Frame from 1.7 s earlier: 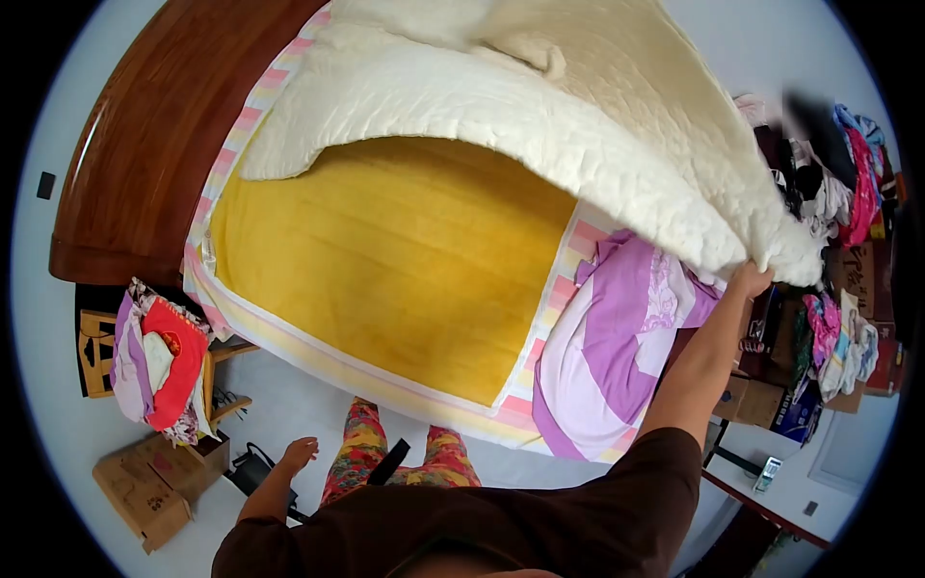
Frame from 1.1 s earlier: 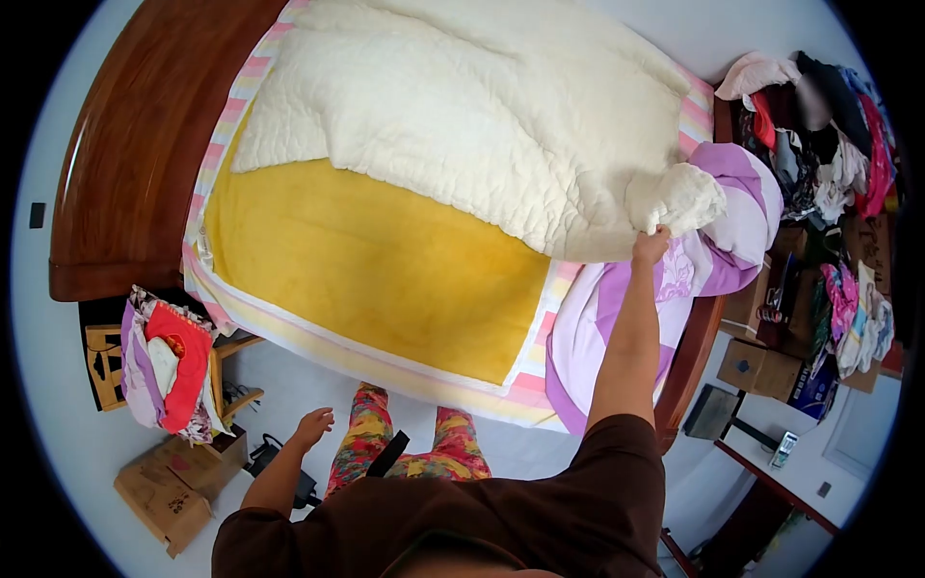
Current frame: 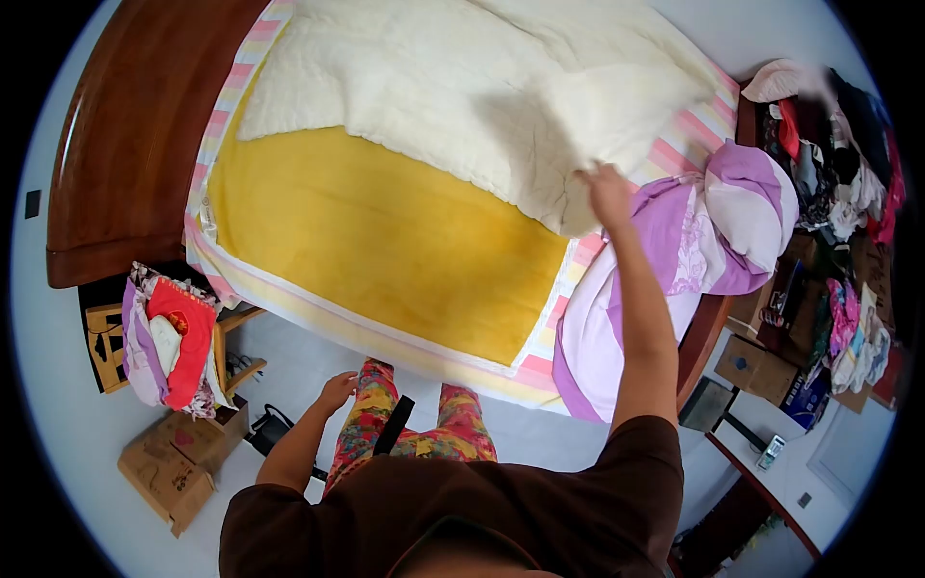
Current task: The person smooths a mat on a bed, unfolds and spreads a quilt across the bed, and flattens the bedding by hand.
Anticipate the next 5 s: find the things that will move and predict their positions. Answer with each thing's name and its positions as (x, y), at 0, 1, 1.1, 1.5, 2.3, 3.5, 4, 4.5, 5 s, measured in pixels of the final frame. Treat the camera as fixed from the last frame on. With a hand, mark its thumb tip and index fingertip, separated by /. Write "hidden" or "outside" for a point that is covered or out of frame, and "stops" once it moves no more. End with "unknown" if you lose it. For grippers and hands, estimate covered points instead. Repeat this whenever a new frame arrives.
cream quilt: (484, 87) (510, 84) (505, 87) (499, 91) (476, 58) (476, 58) (476, 58) (439, 85) (383, 71)
left hand: (356, 380)/(357, 374) (351, 386)/(352, 380) (353, 389)/(354, 381) (351, 389)/(352, 381) (281, 331)/(283, 326) (251, 247)/(257, 250) (268, 159)/(275, 163) (283, 112)/(289, 118) (204, 64)/(201, 62)
right hand: (594, 182)/(581, 174) (730, 260)/(735, 259) (714, 252)/(723, 250) (664, 239)/(674, 233) (442, 342)/(445, 331) (360, 287)/(376, 273) (333, 221)/(362, 199) stops

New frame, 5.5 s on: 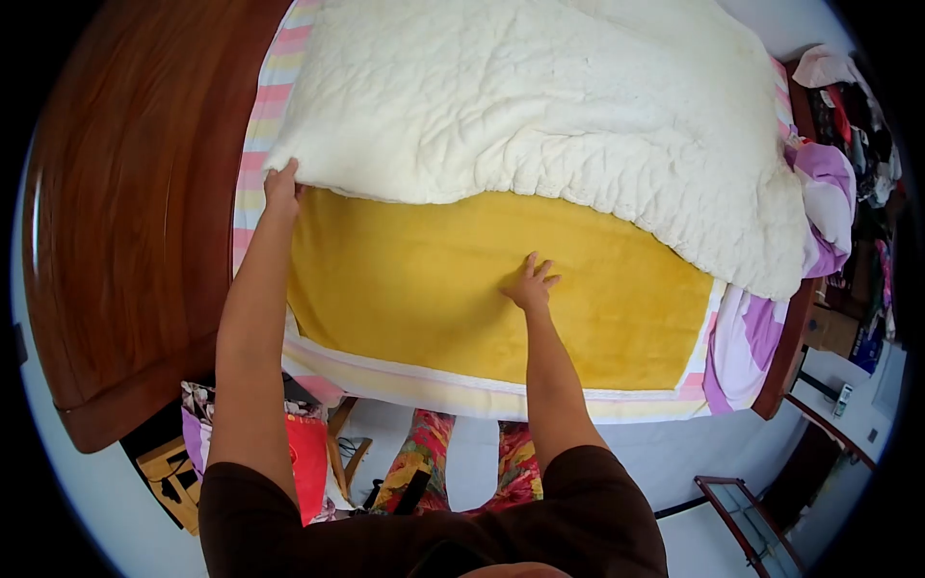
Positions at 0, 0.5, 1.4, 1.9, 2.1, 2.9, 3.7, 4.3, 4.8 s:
cream quilt: (542, 101) (558, 86) (558, 84) (566, 99) (559, 102) (566, 93) (577, 106) stops
left hand: (295, 159)/(291, 161) (346, 163)/(344, 154) (247, 144)/(248, 141) (307, 190)/(312, 191) (311, 197)/(316, 200) (300, 180)/(310, 177) (425, 402)/(421, 390) (630, 392)/(618, 376) (615, 411)/(602, 396)
right hand: (506, 291)/(535, 256) (542, 415)/(553, 404) (518, 468)/(523, 458) (506, 464)/(507, 455) (515, 467)/(518, 458) (502, 454)/(506, 444) (578, 468)/(582, 455) (689, 423)/(691, 414) (691, 449)/(691, 439)

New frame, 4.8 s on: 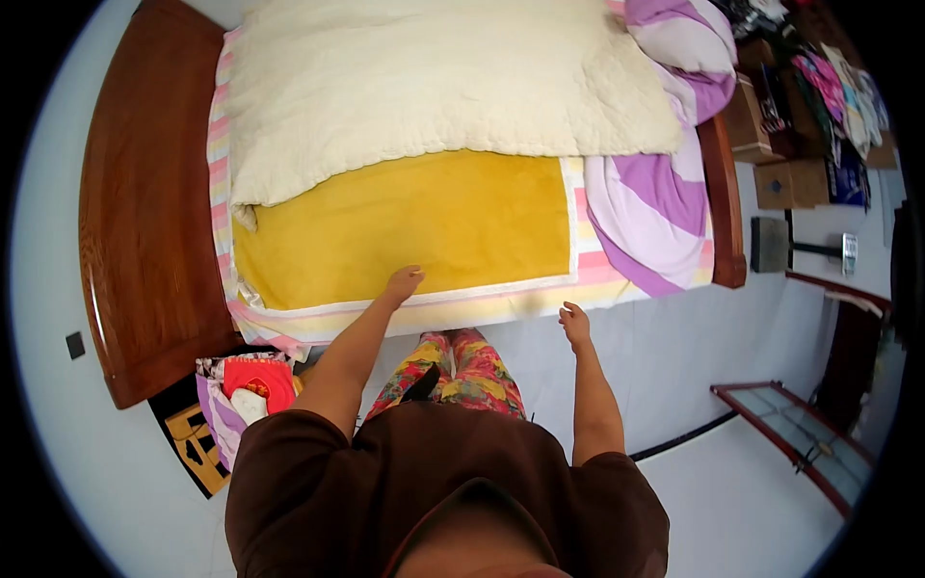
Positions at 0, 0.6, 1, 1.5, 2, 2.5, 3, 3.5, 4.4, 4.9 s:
cream quilt: (434, 69) (434, 69) (434, 69) (434, 69) (434, 69) (434, 69) (434, 69) (434, 69) (483, 60) (481, 35)
purple and white duvet cover: (661, 171) (661, 171) (661, 171) (661, 171) (656, 185) (652, 167) (630, 166) (631, 159) (628, 57) (628, 57)
left hand: (423, 274)/(419, 269) (457, 230)/(451, 226) (530, 212)/(522, 187) (527, 213)/(523, 181) (530, 212)/(523, 180) (528, 208)/(523, 179) (527, 206)/(525, 177) (527, 206)/(524, 177) (493, 150)/(486, 155) (403, 105)/(393, 107)
right hand: (560, 311)/(564, 304) (584, 264)/(585, 258) (604, 231)/(612, 218) (645, 255)/(650, 241) (657, 240)/(656, 238) (648, 221)/(635, 219) (600, 233)/(593, 234) (576, 225)/(578, 222) (618, 113)/(612, 116) (658, 105)/(657, 105)

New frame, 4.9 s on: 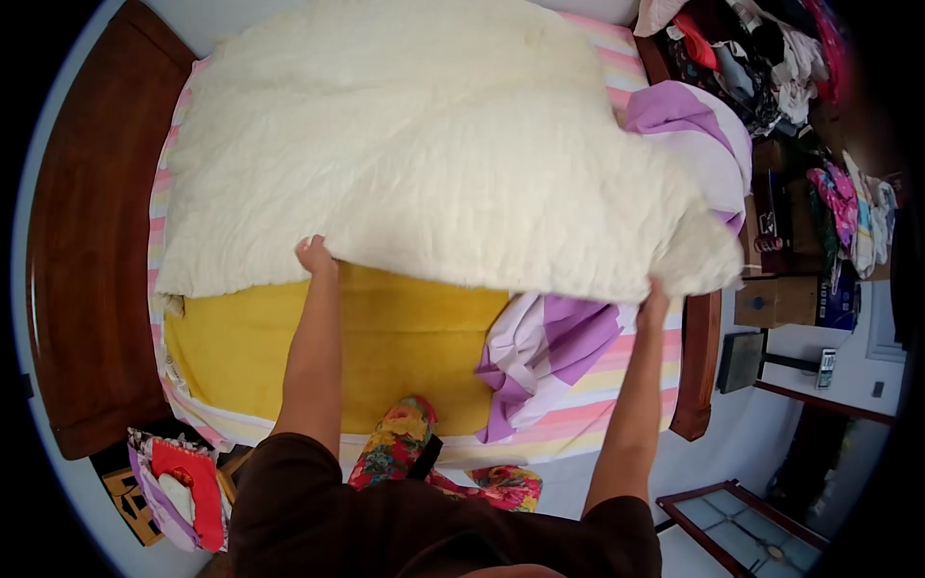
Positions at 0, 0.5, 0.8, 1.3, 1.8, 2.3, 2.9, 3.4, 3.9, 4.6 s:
cream quilt: (426, 152) (390, 103) (323, 79) (317, 143) (329, 140) (385, 138) (408, 154) (384, 160) (397, 166) (418, 50)
left hand: (321, 234)/(311, 232) (336, 177)/(338, 175) (313, 179)/(315, 176) (352, 252)/(355, 256) (350, 246)/(350, 250) (381, 234)/(387, 236) (355, 300)/(359, 302) (344, 276)/(352, 278) (300, 244)/(299, 249) (209, 115)/(209, 111)
right hand: (651, 275)/(650, 269) (649, 148)/(645, 149) (327, 60)/(308, 50) (408, 225)/(383, 221) (508, 109)/(521, 110) (644, 242)/(639, 244) (639, 253)/(631, 259) (617, 253)/(610, 259) (649, 259)/(642, 266) (702, 92)/(700, 86)

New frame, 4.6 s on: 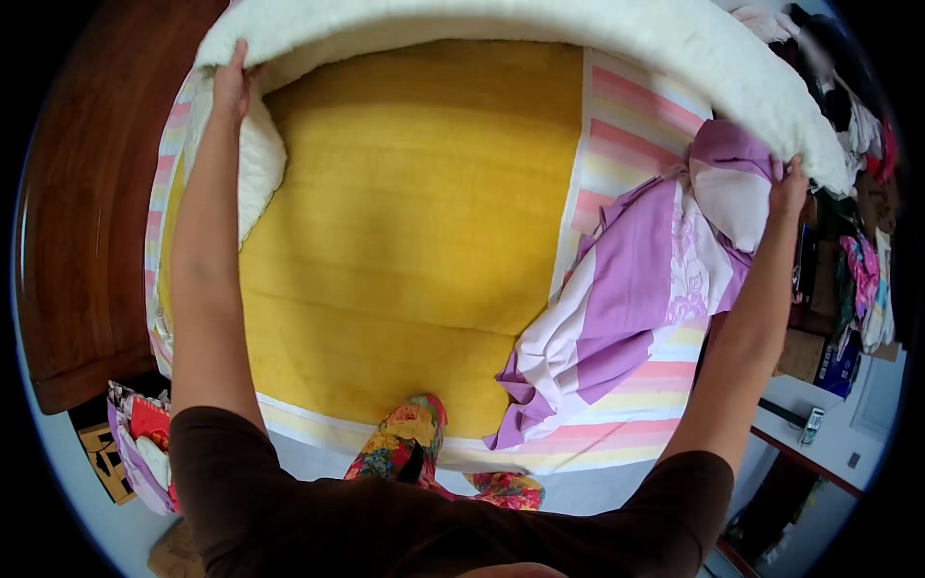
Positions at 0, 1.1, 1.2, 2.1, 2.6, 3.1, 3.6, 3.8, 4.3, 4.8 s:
cream quilt: (499, 17) (449, 108) (449, 108) (449, 108) (449, 108) (449, 108) (332, 132) (322, 126) (209, 135) (235, 100)
left hand: (243, 40)/(244, 37) (443, 323)/(418, 288) (440, 323)/(419, 287) (433, 327)/(418, 284) (291, 374)/(293, 366) (199, 350)/(206, 348) (207, 257)/(213, 261) (192, 225)/(196, 223) (118, 261)/(121, 259) (86, 194)/(92, 191)
right hand: (798, 154)/(795, 146) (546, 268)/(571, 235) (547, 267)/(565, 235) (478, 364)/(490, 319) (414, 407)/(432, 380) (300, 414)/(327, 403) (304, 427)/(326, 406) (291, 417)/(317, 405) (253, 444)/(259, 432) (228, 452)/(238, 443)

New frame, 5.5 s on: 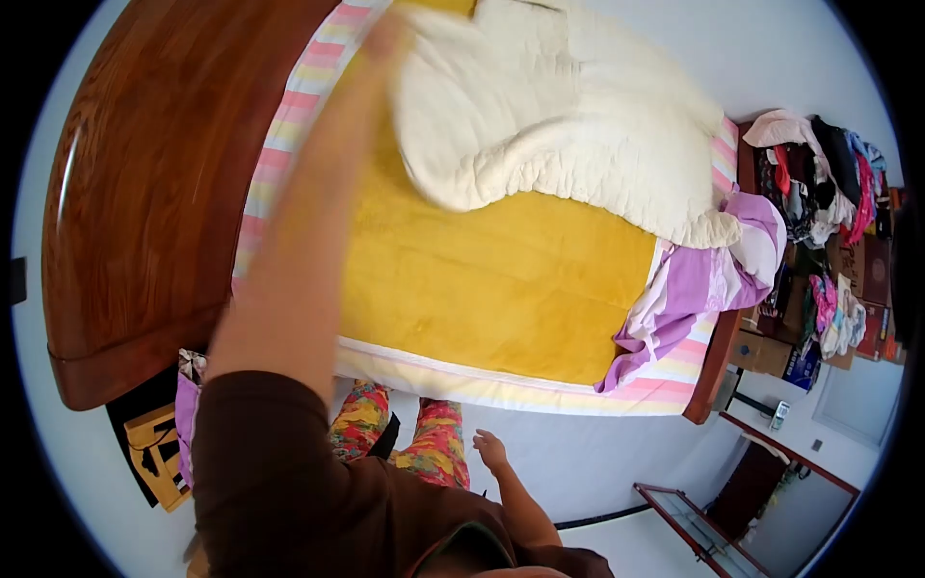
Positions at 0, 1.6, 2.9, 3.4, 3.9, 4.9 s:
cream quilt: (564, 116) (508, 99) (471, 116) (470, 131) (475, 122) (485, 103)
left hand: (402, 79)/(401, 79) (272, 55)/(272, 57) (322, 185)/(325, 190) (334, 134)/(338, 140) unknown
right hand: (473, 438)/(476, 432) (440, 416)/(444, 411) (422, 245)/(447, 217) (419, 243)/(444, 212) unknown

